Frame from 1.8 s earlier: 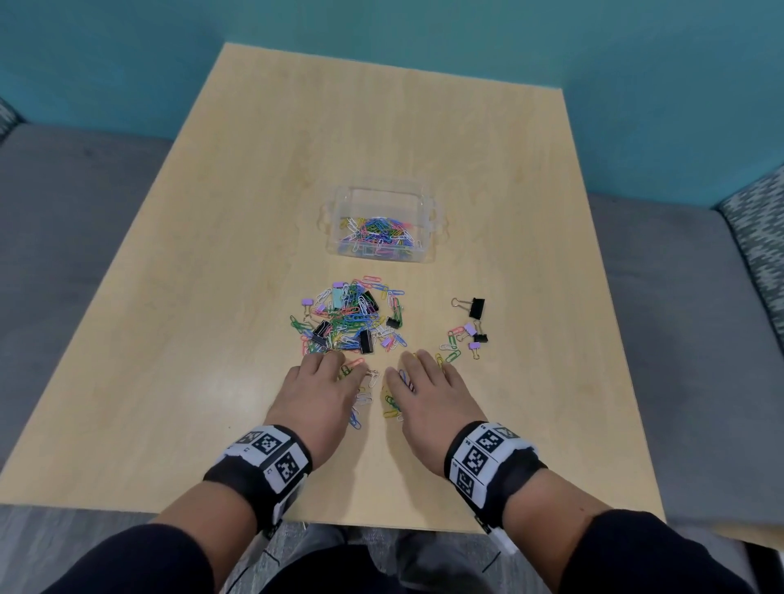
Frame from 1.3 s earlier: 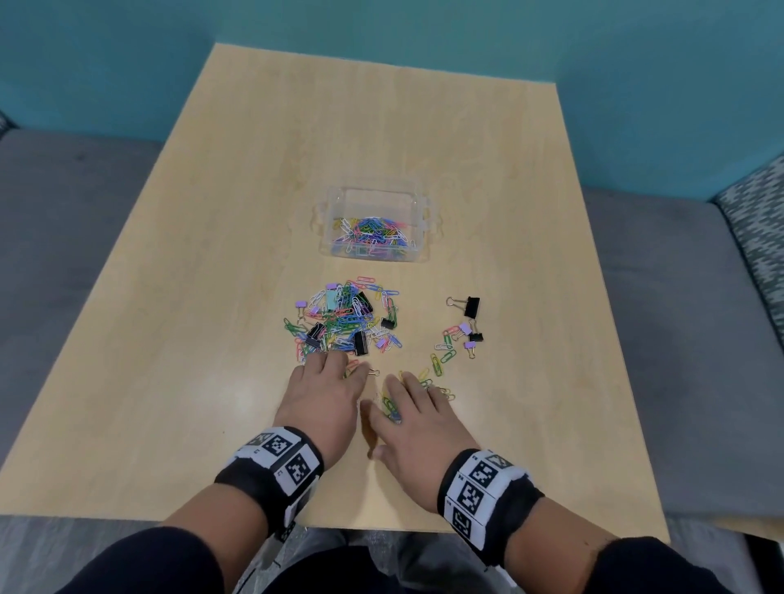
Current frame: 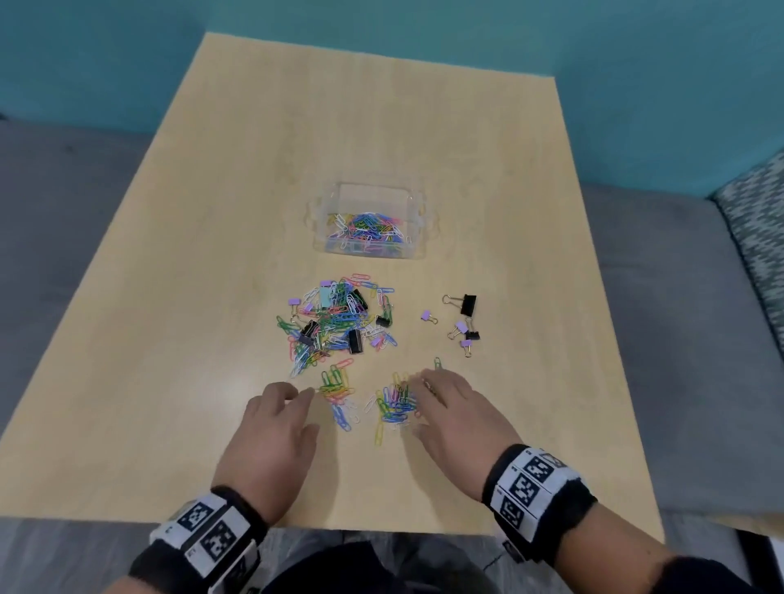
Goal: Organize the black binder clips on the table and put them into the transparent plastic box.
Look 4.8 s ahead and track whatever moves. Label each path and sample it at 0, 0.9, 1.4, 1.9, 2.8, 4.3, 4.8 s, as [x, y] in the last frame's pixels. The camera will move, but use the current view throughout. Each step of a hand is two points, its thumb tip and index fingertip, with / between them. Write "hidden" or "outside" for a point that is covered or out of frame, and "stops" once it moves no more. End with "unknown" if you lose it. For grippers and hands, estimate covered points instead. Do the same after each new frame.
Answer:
bunch of colored paper clips: [394, 402] [374, 389] [373, 380] [371, 218] hidden hidden hidden
bunch of colored paper clips: hidden hidden hidden [369, 387] [373, 399] [373, 231] hidden
left hand: [310, 431]/[308, 401] [332, 408]/[345, 403] [340, 386]/[344, 392] [339, 216]/[348, 216] [345, 452]/[337, 393] [340, 234]/[342, 237] [334, 318]/[337, 303]
right hand: [417, 426]/[415, 382] [402, 397]/[392, 395] [408, 379]/[407, 380] [396, 220]/[401, 214] [408, 424]/[409, 370] [405, 245]/[408, 245] [405, 338]/[397, 322]

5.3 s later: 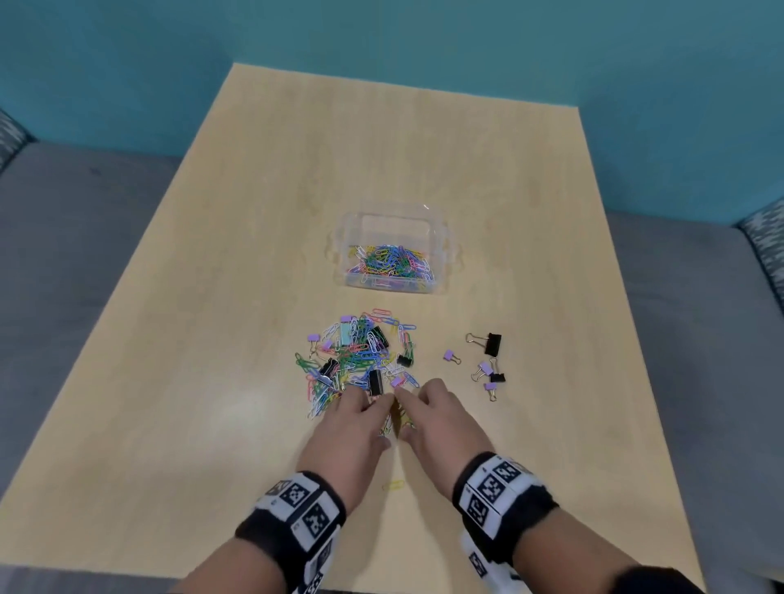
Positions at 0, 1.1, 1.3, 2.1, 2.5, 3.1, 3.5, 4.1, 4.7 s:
large black binder clip: [376, 383] [376, 383] [376, 383] [376, 383] [379, 388] [363, 396] [408, 384] [476, 381] [477, 382]
small black binder clip: [404, 360] [404, 360] [404, 360] [403, 366] [431, 386] [451, 382] [465, 379] stops
bunch of colored paper clips: [394, 418] [395, 390] [399, 287] hidden hidden hidden hidden hidden hidden
left hand: [385, 442]/[392, 400] [358, 406]/[367, 407] [359, 303]/[367, 301] [367, 402]/[377, 379] [376, 394]/[376, 376] [362, 383]/[363, 376] [404, 409]/[411, 391] [378, 401]/[398, 370] [357, 421]/[399, 375]
right hand: [406, 433]/[396, 395] [439, 400]/[422, 397] [443, 302]/[428, 297] [449, 396]/[409, 353] [460, 400]/[436, 385] [442, 392]/[440, 386] [398, 393]/[399, 383] [474, 386]/[472, 372] [439, 446]/[422, 403]

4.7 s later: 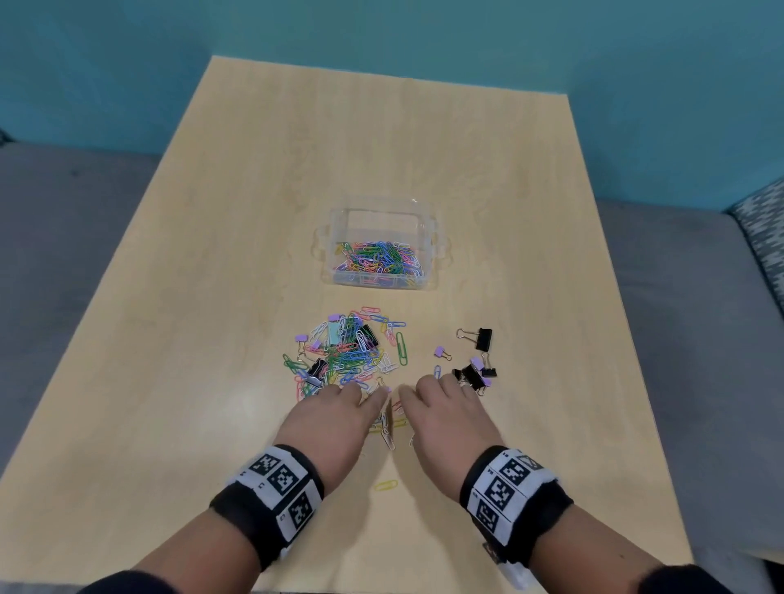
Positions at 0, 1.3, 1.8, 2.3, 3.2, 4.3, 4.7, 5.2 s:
bunch of colored paper clips: hidden hidden hidden [367, 430] [351, 420] [375, 406] [377, 404] [378, 249]
left hand: [347, 422]/[388, 374] [396, 396]/[429, 358] [369, 419]/[392, 397] [319, 478]/[333, 453] [336, 465]/[341, 435] [334, 443]/[342, 437] [347, 401]/[345, 410] [354, 249]/[353, 256]
right hand: [431, 444]/[413, 401] [404, 479]/[393, 425] [422, 392]/[407, 351] [387, 393]/[387, 349] [377, 459]/[361, 409] [404, 427]/[395, 420] [395, 404]/[391, 404] [403, 259]/[404, 257]

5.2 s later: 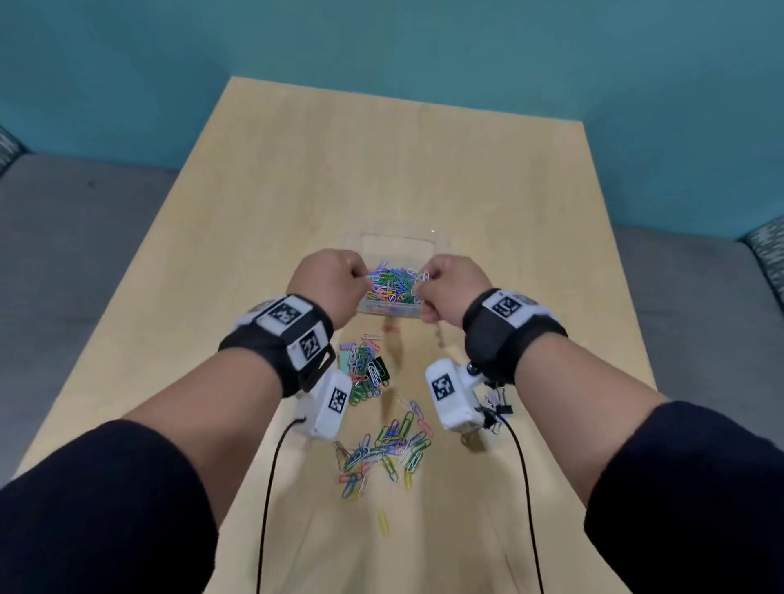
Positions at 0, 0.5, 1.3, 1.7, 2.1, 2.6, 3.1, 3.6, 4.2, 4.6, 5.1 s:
bunch of colored paper clips: [386, 451] [386, 451] [381, 446] [384, 445] [381, 445] [401, 282] hidden hidden hidden hidden hidden
bunch of colored paper clips: hidden hidden hidden hidden hidden [389, 446] [384, 441] [391, 470] [385, 441] [386, 438] [397, 302]
left hand: [370, 280]/[369, 286] [372, 431]/[362, 429] [371, 452]/[365, 445] [369, 437]/[360, 441] [354, 443]/[354, 449] [373, 279]/[374, 281] [361, 448]/[368, 425] [379, 520]/[365, 446] [367, 447]/[358, 450] [360, 441]/[354, 450] [365, 306]/[357, 313]
right hand: [419, 290]/[421, 288] [420, 409]/[415, 401] [402, 447]/[396, 440] [407, 440]/[406, 442] [411, 445]/[414, 449] [428, 296]/[430, 295] [429, 447]/[404, 397] [417, 504]/[420, 441] [407, 443]/[405, 444] [421, 442]/[420, 445] [434, 309]/[436, 305]

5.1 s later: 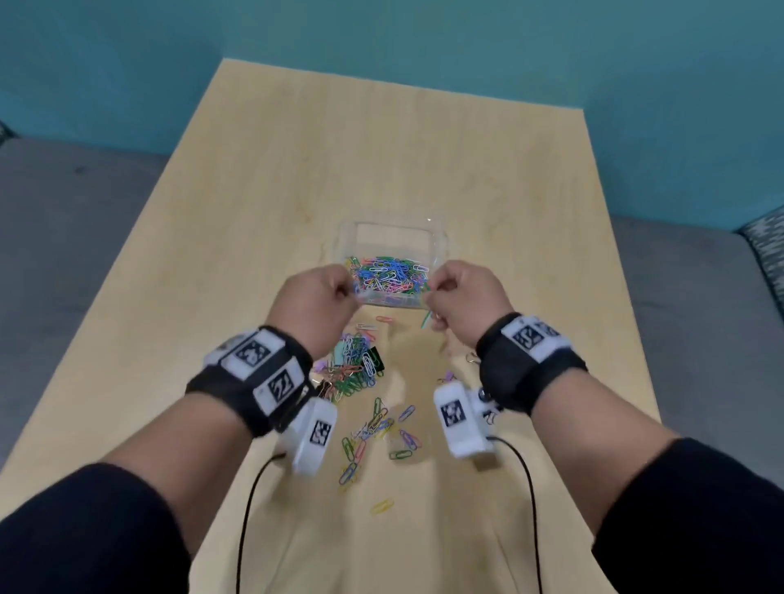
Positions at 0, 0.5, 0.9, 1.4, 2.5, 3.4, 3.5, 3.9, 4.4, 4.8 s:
large black binder clip: [375, 360] [375, 360] [358, 355] [378, 388] [372, 393] [441, 393] [437, 394] [394, 426] [432, 396] [458, 376]
left hand: [360, 296]/[352, 302] [308, 302]/[313, 287] [291, 400]/[299, 380] [326, 477]/[337, 457] [312, 509]/[324, 477] [312, 504]/[324, 476] [313, 503]/[325, 474] [326, 494]/[335, 467] [323, 497]/[334, 470] [329, 507]/[340, 480]
right hand: [429, 300]/[431, 296] [421, 327]/[404, 323] [350, 370]/[359, 328] [375, 488]/[390, 437] [371, 402]/[378, 373] [438, 406]/[436, 362] [432, 406]/[432, 365] [399, 421]/[398, 411] [455, 377]/[445, 356] [408, 406]/[403, 360]

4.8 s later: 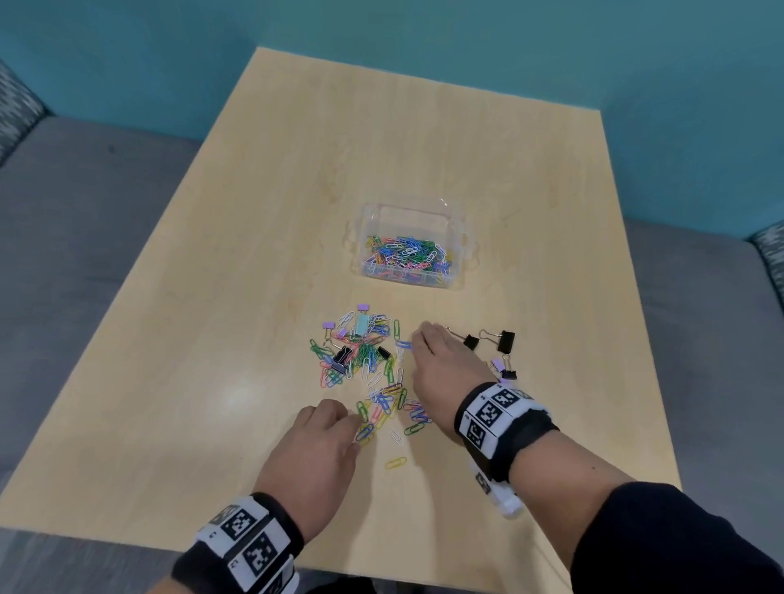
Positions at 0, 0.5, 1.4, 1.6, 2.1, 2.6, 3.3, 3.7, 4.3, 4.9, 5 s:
bunch of colored paper clips: [391, 410] [391, 410] [391, 410] [391, 410] [391, 410] [391, 410] [391, 405] [392, 427] [390, 425] [385, 417] [386, 424]
left hand: [348, 458]/[359, 435] [348, 457]/[357, 435] [342, 467]/[353, 443] [344, 465]/[355, 441] [345, 467]/[357, 442] [346, 467]/[356, 443] [364, 436]/[375, 400] [367, 438]/[370, 404] [360, 409]/[357, 381] [367, 436]/[369, 410] [358, 456]/[353, 413]
right hand: [423, 375]/[419, 333] [454, 424]/[430, 388] [463, 399]/[446, 355] [458, 431]/[435, 402] [418, 414]/[405, 370] [433, 474]/[424, 425] [413, 458]/[399, 410] [415, 428]/[397, 376] [418, 399]/[398, 348] [411, 450]/[389, 410] [429, 451]/[408, 406]

